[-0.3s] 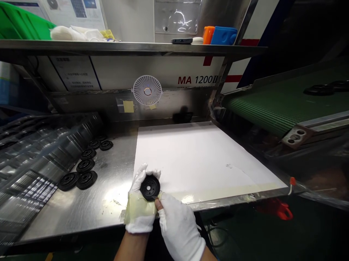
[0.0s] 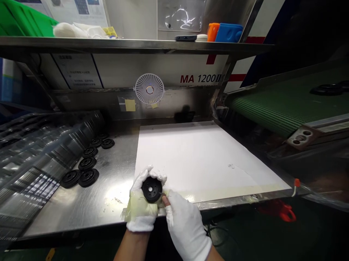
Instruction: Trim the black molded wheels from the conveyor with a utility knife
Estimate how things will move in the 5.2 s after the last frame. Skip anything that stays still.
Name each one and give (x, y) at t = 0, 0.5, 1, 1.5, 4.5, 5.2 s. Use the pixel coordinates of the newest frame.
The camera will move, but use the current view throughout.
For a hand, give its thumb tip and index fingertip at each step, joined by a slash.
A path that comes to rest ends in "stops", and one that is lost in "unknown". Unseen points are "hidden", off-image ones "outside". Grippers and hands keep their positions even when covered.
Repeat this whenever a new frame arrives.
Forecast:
black molded wheel: (326, 91) (326, 91) (326, 91) (326, 91) hidden (314, 92)
utility knife with taped handle: (165, 194) (169, 191) (166, 194) (160, 198) (295, 87) (322, 82)
left hand: (148, 172)/(150, 168) (150, 177)/(153, 168) (149, 171)/(151, 168) (152, 178)/(147, 164) (125, 172)/(127, 163) unknown
right hand: (167, 198)/(166, 203) (171, 195)/(169, 200) (167, 200)/(166, 206) (163, 201)/(162, 209) (279, 92)/(287, 92) (313, 88)/(321, 86)

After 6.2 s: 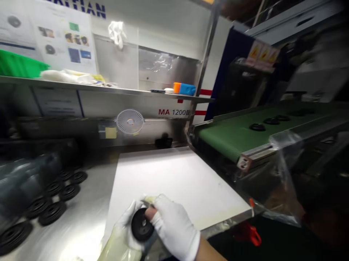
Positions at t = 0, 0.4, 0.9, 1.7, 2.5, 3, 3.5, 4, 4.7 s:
black molded wheel: (142, 224) (135, 230) (126, 230) (125, 230) (126, 230) (126, 229) (125, 233) (124, 229) (122, 226)
utility knife with taped handle: (149, 201) (150, 207) (142, 224) (144, 231) (143, 230) (143, 228) (141, 229) (139, 232) (137, 230)
left hand: (138, 203)/(143, 199) (129, 211)/(136, 199) (127, 209)/(128, 198) (124, 211)/(127, 204) (131, 219)/(127, 206) (127, 212)/(126, 204) (124, 214)/(128, 201) (124, 208)/(123, 203) (134, 225)/(126, 208)
right hand: (147, 211)/(144, 207) (147, 213)/(143, 216) (144, 228)/(144, 238) (147, 232)/(147, 246) (145, 234)/(145, 246) (145, 230)/(145, 242) (140, 232)/(138, 241) (139, 237)/(137, 244) (138, 236)/(134, 246)

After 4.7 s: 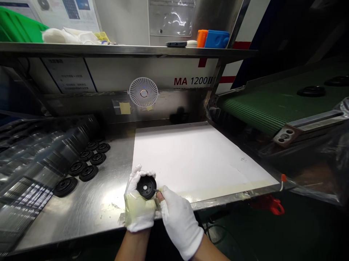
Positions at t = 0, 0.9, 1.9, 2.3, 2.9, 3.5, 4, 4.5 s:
black molded wheel: (146, 187) (146, 188) (147, 191) (148, 193) (148, 195) (146, 192) (146, 191) (146, 195)
utility knife with taped handle: (159, 191) (155, 197) (161, 193) (160, 194) (161, 194) (155, 203) (155, 200) (161, 195)
left hand: (156, 187)/(148, 173) (144, 172)/(142, 169) (144, 174)/(145, 168) (143, 179)/(147, 168) (142, 179)/(145, 168) (141, 176)/(140, 173) (141, 176)/(139, 172) (143, 178)/(146, 172)
right hand: (161, 195)/(158, 202) (157, 200)/(156, 206) (164, 199)/(160, 202) (162, 198)/(159, 201) (164, 199)/(160, 203) (158, 204)/(157, 212) (158, 204)/(156, 211) (164, 200)/(161, 204)

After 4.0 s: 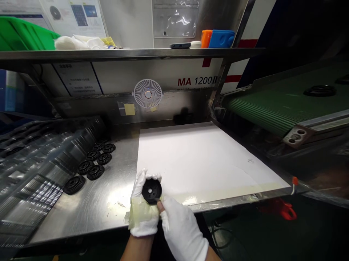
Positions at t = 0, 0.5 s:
utility knife with taped handle: (160, 200) (166, 195)
right hand: (163, 204)/(161, 210) (169, 200)/(166, 204)

